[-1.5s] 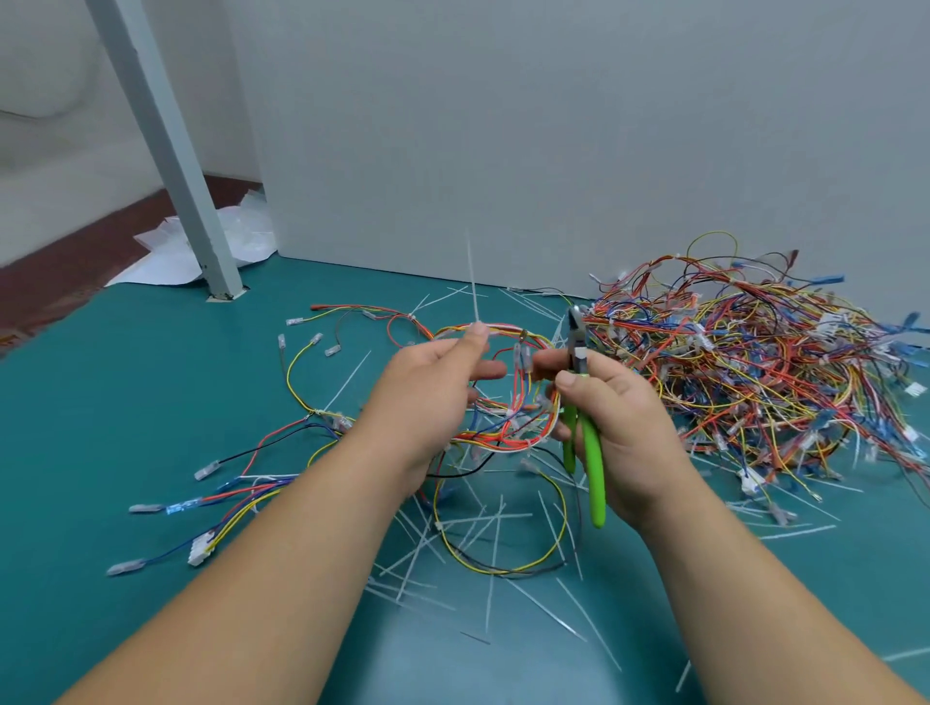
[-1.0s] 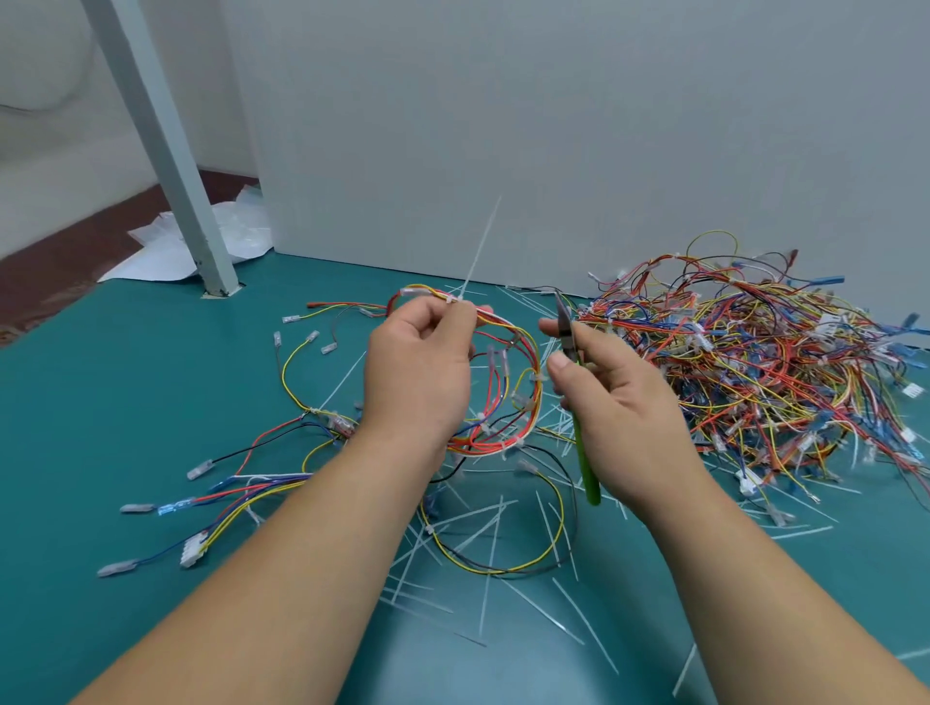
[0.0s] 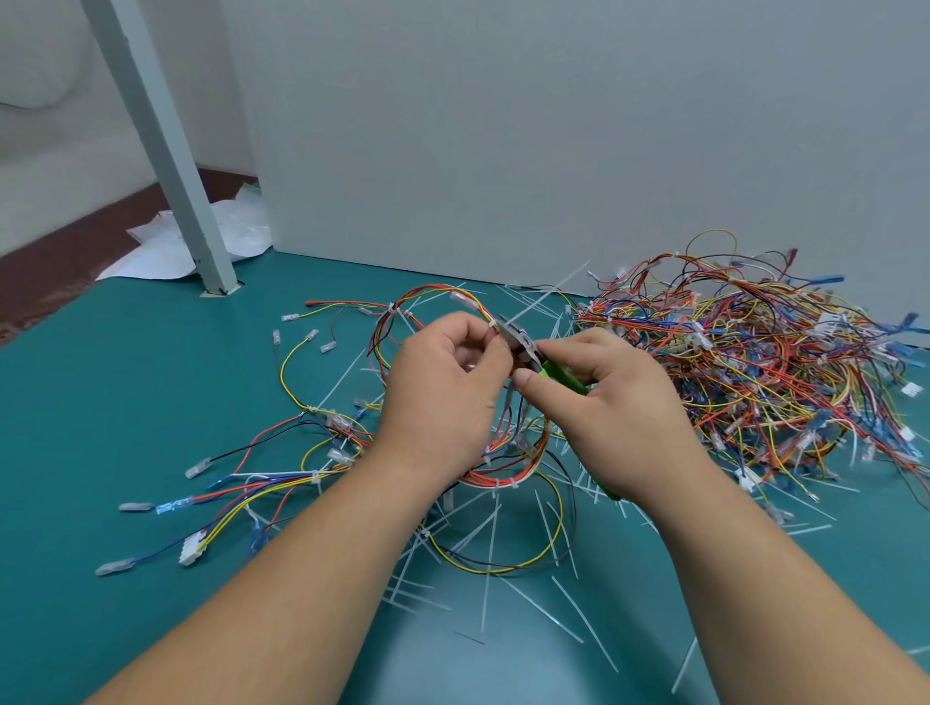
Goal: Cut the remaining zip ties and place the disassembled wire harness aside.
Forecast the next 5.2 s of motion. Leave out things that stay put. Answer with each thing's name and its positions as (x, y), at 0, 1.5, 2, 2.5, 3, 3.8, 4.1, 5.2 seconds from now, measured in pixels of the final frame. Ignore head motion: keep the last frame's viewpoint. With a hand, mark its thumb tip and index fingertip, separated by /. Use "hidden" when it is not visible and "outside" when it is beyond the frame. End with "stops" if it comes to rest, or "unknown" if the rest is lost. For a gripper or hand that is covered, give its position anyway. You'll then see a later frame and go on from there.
green-handled wire cutters: (559, 375) (605, 392) (566, 440) (574, 360) (566, 378) (529, 408) (520, 400) (570, 368)
multicolored wire harness: (491, 443) (517, 457) (504, 462) (494, 488) (498, 491) (490, 495) (493, 495) (496, 500)
left hand: (508, 337)/(509, 354) (500, 338)/(512, 360) (491, 316)/(497, 312) (484, 334)/(496, 338) (481, 343)/(489, 352) (477, 328)/(477, 322) (479, 327)/(482, 323) (473, 347)/(482, 341)
right hand: (517, 371)/(515, 352) (574, 360)/(553, 340) (534, 404)/(511, 391) (564, 320)/(523, 310) (561, 331)/(529, 311) (514, 367)/(491, 386) (506, 363)/(481, 387) (556, 336)/(532, 346)

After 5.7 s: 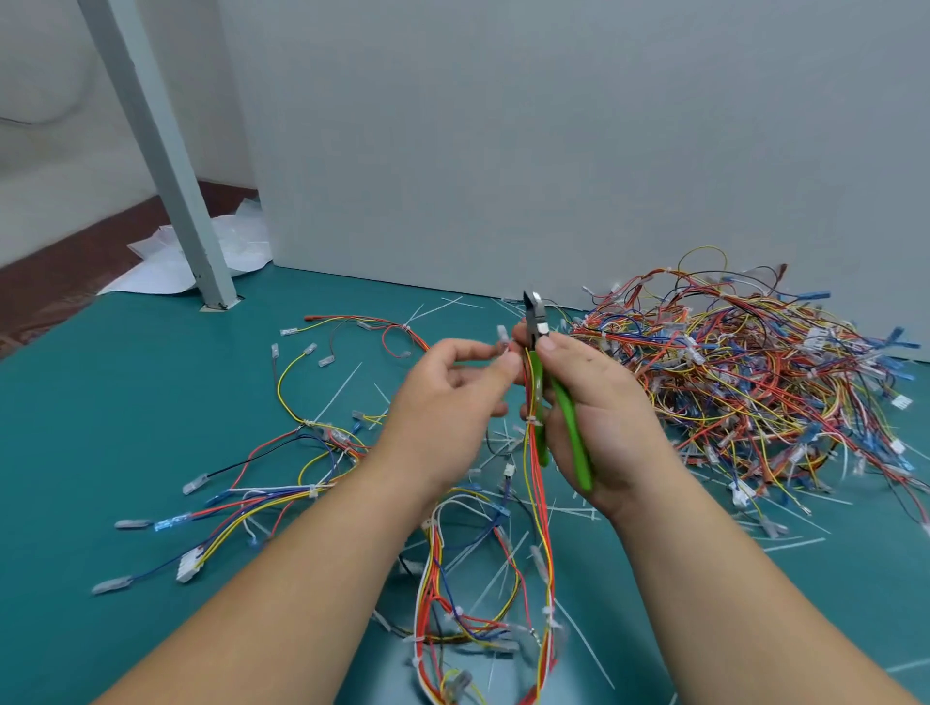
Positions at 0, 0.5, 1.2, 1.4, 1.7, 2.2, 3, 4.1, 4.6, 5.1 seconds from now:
green-handled wire cutters: (549, 385) (542, 401) (545, 403) (563, 393) (575, 381) (565, 375) (563, 384) (567, 391) (560, 403) (555, 413)
left hand: (511, 366)/(502, 356) (489, 367)/(508, 355) (479, 329)/(489, 349) (475, 325)/(482, 346) (480, 342)/(492, 357) (498, 342)/(512, 373) (479, 325)/(492, 346) (502, 335)/(509, 360) (494, 329)/(493, 347) (517, 351)/(516, 344)
right hand: (535, 345)/(511, 337) (523, 356)/(509, 325) (533, 360)/(501, 363) (555, 351)/(522, 354) (579, 343)/(534, 333) (565, 334)/(527, 319) (552, 354)/(519, 325) (554, 323)/(557, 335) (537, 340)/(537, 339) (531, 347)/(523, 356)

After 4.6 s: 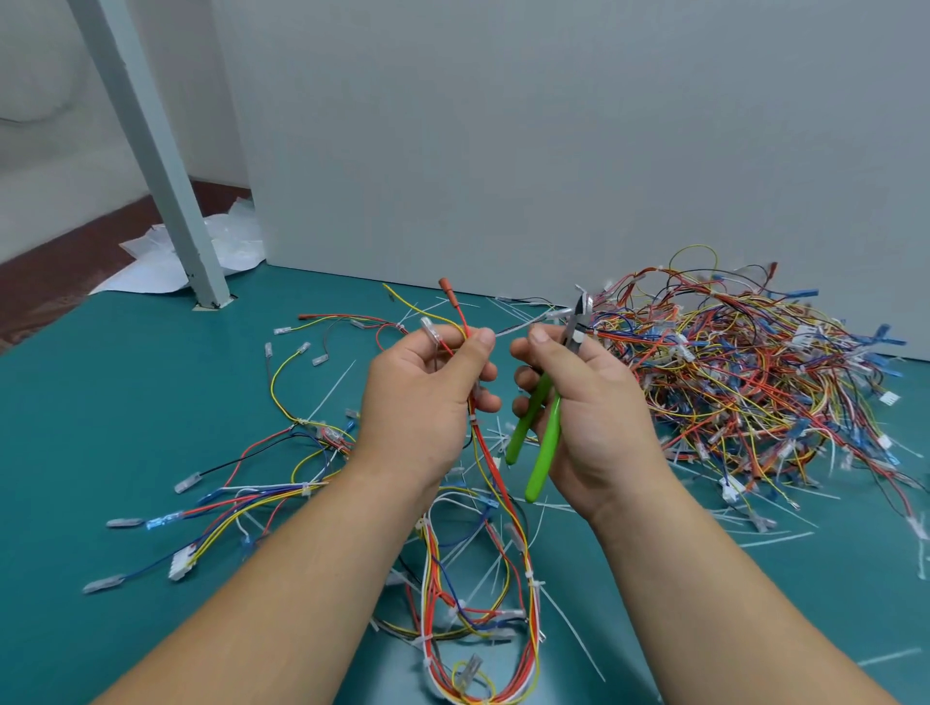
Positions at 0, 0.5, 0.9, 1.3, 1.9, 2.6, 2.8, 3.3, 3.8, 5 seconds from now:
green-handled wire cutters: (551, 400) (547, 410) (554, 417) (546, 410) (577, 347) (615, 319) (590, 392) (552, 427) (572, 397) (545, 417)
multicolored wire harness: (480, 549) (481, 549) (485, 538) (503, 512) (543, 477) (536, 440) (507, 438) (475, 415) (496, 400) (524, 387)
left hand: (485, 327)/(484, 345) (508, 348)/(507, 342) (487, 350)/(495, 313) (494, 320)/(494, 307) (572, 433)/(538, 414) (550, 393)/(542, 423) (519, 336)/(526, 361) (464, 296)/(482, 314) (551, 398)/(535, 370) (480, 319)/(478, 296)
right hand: (528, 338)/(528, 337) (522, 344)/(514, 354) (535, 350)/(532, 342) (518, 350)/(516, 357) (544, 278)/(528, 289) (595, 252)/(599, 251) (544, 329)/(539, 331) (504, 368)/(495, 332) (542, 318)/(550, 325) (515, 352)/(521, 347)

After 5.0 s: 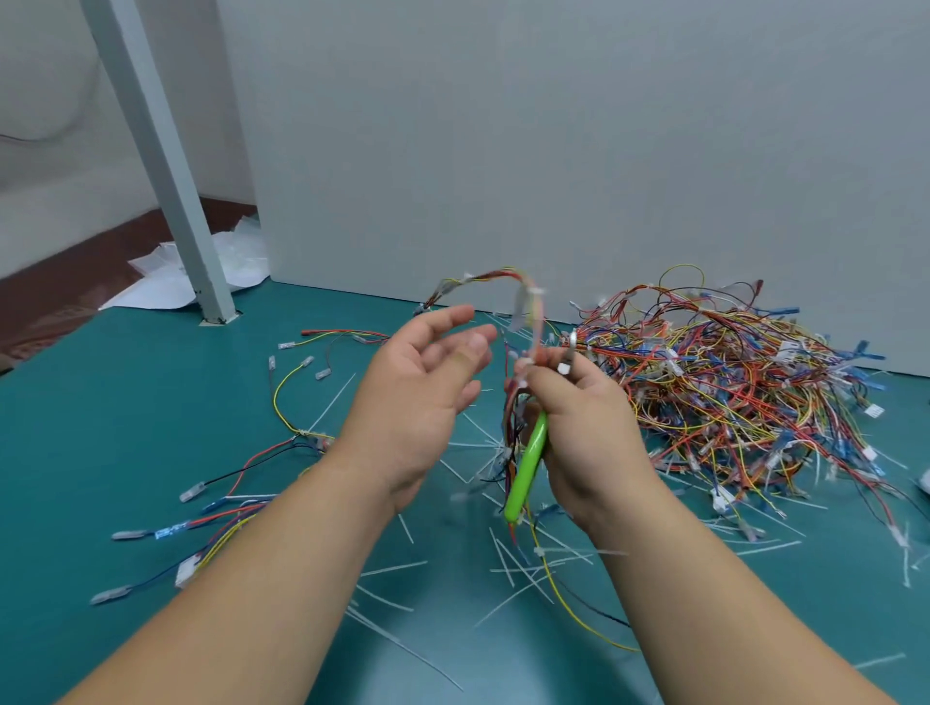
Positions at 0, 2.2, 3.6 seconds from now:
green-handled wire cutters: (541, 429) (574, 522) (574, 522)
multicolored wire harness: (520, 400) (521, 331) (711, 331)
left hand: (479, 335)/(477, 314) (480, 331)/(503, 308) (501, 500)/(499, 487)
right hand: (511, 366)/(517, 361) (518, 351)/(520, 315) (723, 334)/(749, 329)

